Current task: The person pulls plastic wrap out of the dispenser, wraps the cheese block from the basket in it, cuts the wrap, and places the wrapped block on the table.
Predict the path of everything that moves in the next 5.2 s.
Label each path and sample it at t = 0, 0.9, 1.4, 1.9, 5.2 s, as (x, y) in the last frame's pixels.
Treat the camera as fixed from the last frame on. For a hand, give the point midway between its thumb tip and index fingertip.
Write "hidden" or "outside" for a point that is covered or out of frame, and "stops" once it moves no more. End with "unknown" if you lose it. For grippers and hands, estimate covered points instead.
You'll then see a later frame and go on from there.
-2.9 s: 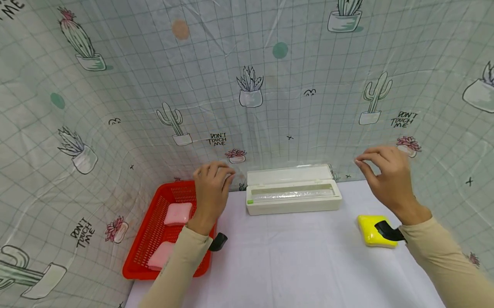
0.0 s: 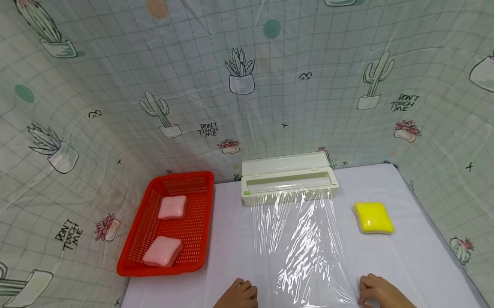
pink cheese block: (162, 251) (162, 251) (162, 251) (162, 251) (187, 218)
left hand: outside (222, 247) (187, 226) (181, 226) (190, 212)

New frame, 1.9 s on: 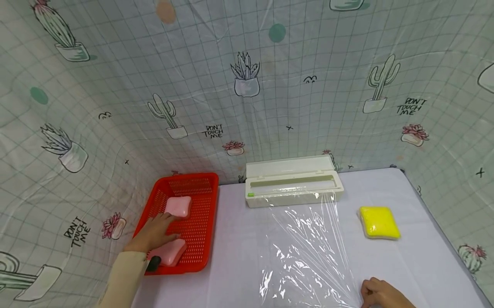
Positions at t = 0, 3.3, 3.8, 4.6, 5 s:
pink cheese block: (170, 252) (191, 218) (207, 217) (249, 231) (270, 241)
left hand: (185, 226) (194, 213) (210, 212) (251, 223) (270, 231)

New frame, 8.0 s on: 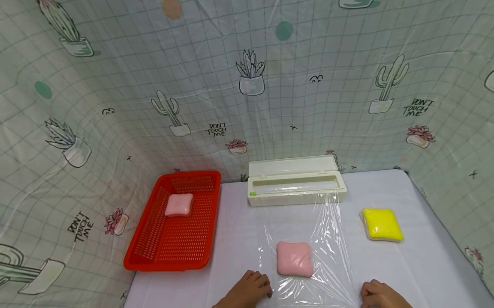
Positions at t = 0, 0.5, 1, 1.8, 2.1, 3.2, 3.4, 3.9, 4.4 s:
pink cheese block: (294, 258) (294, 258) (294, 258) (294, 258) (293, 257) (294, 252) (296, 247) (293, 237) (294, 228)
clear plastic wrap sheet: (306, 248) (303, 244) (302, 238) (300, 237) (300, 236) (297, 230) (297, 225) (297, 220) (296, 221)
left hand: (274, 300) (268, 288) (265, 259) (277, 264) (287, 269) (288, 257) (288, 248) (288, 231) (288, 224)
right hand: outside (358, 298) (350, 264) (332, 261) (307, 274) (306, 255) (304, 249) (303, 235) (301, 218)

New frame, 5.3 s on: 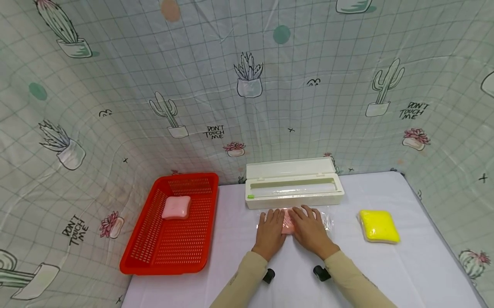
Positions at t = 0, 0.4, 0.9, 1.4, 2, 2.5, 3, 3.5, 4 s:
green slide cutter: (251, 196) (251, 196) (251, 196) (251, 196) (251, 196) (250, 196) (252, 195) (255, 195) (262, 195)
left hand: (285, 220) (278, 210) (255, 193) stops
right hand: (293, 218) (294, 218) (291, 217) (282, 212) (262, 201) (254, 196) (255, 195) (259, 196) (265, 194)

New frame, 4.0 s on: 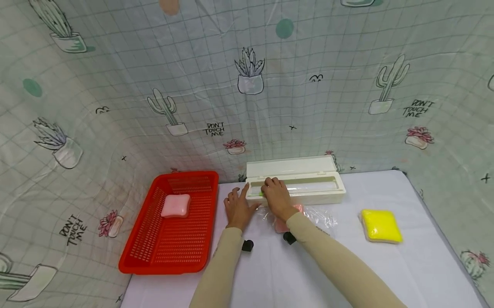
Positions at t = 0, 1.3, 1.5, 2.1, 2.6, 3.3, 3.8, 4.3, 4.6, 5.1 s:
green slide cutter: (262, 194) (293, 193) (294, 193) (296, 193) (309, 192) (320, 191) (328, 191) (340, 190) stops
left hand: (256, 192) (256, 192) (256, 192) (256, 192) (256, 192) (256, 192) (256, 193) (256, 193) (256, 193) (264, 207)
right hand: (266, 193) (295, 191) (296, 191) (299, 191) (310, 190) (323, 190) (331, 190) (344, 189) (338, 191) (324, 195)

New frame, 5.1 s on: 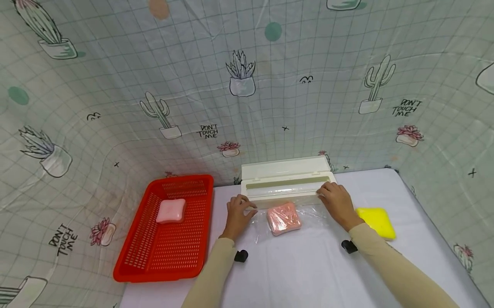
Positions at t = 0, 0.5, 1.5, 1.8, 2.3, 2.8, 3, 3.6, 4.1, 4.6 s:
pink cheese block: (283, 218) (284, 221) (284, 222) (283, 221) (283, 218) (281, 220) (282, 221) (285, 229) (284, 238) (284, 236)
clear plastic wrap sheet: (289, 216) (291, 219) (291, 222) (290, 221) (286, 217) (283, 220) (284, 221) (289, 233) (288, 250) (287, 250)
left hand: (260, 208) (256, 218) (256, 222) (256, 221) (262, 209) (273, 213) (275, 213) (280, 215) (284, 221) (279, 251)
right hand: (319, 194) (328, 201) (332, 216) (329, 220) (313, 206) (291, 209) (292, 213) (293, 224) (296, 241) (298, 255)

